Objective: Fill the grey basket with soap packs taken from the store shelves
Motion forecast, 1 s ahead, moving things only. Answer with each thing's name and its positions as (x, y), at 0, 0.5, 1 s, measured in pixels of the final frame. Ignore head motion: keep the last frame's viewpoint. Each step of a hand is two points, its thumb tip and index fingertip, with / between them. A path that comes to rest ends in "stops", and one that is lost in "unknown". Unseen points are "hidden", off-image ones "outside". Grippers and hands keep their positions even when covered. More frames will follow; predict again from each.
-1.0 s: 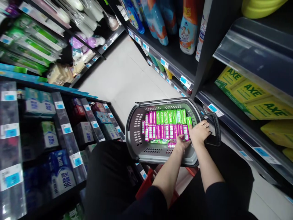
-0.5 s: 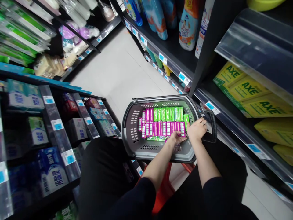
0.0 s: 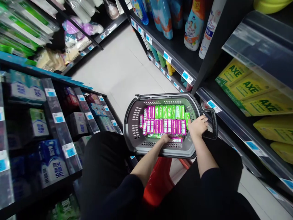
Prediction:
left hand: (173, 142)/(172, 139) (179, 138)/(178, 137) (174, 142)/(176, 138)

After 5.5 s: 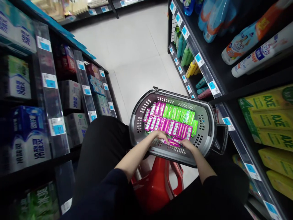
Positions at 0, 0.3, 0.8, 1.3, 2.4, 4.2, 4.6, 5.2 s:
pink soap pack: (174, 143) (170, 141) (167, 142) (167, 144) (174, 146) (174, 145) (174, 144) (181, 147)
left hand: (168, 143)/(167, 139) (165, 144)/(162, 140) (163, 147)/(166, 140) (165, 147)/(169, 142) (173, 150)/(175, 143) (174, 147)/(167, 143) (178, 148)/(171, 141) (183, 147)/(173, 143)
right hand: (180, 141)/(180, 144) (182, 144)/(182, 141) (182, 141)/(181, 139) (180, 139)/(178, 137) (181, 142)/(178, 133) (183, 136)/(177, 131) (183, 138)/(176, 130) (184, 140)/(178, 132)

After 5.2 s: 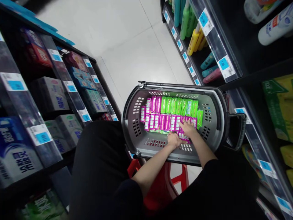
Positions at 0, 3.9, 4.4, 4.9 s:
right hand: (186, 133)/(179, 125) (190, 138)/(197, 134) (192, 137)/(199, 133) (186, 143)/(195, 141)

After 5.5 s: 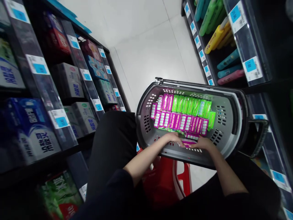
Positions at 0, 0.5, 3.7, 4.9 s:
pink soap pack: (189, 144) (165, 134) (162, 129) (161, 131)
right hand: (188, 146)/(193, 140) (168, 134)/(171, 134) (163, 130)/(166, 132) (192, 140)/(190, 135)

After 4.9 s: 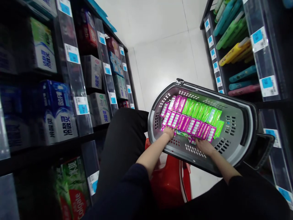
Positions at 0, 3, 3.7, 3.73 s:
left hand: (175, 136)/(174, 132) (137, 123)/(128, 115) (140, 121)/(131, 111) (140, 121)/(132, 111)

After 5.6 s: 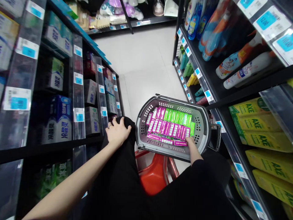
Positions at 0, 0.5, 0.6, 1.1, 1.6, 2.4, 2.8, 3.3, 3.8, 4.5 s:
pink soap pack: hidden hidden hidden (179, 144) (179, 143) (169, 140) stops
left hand: (129, 125)/(123, 118) (130, 125)/(123, 118) (130, 125)/(123, 118) (130, 125)/(123, 118) (130, 126)/(123, 118) (131, 127)/(125, 118) (132, 127)/(126, 118) (143, 130)/(145, 124) (165, 138)/(161, 139) (164, 138)/(160, 139)

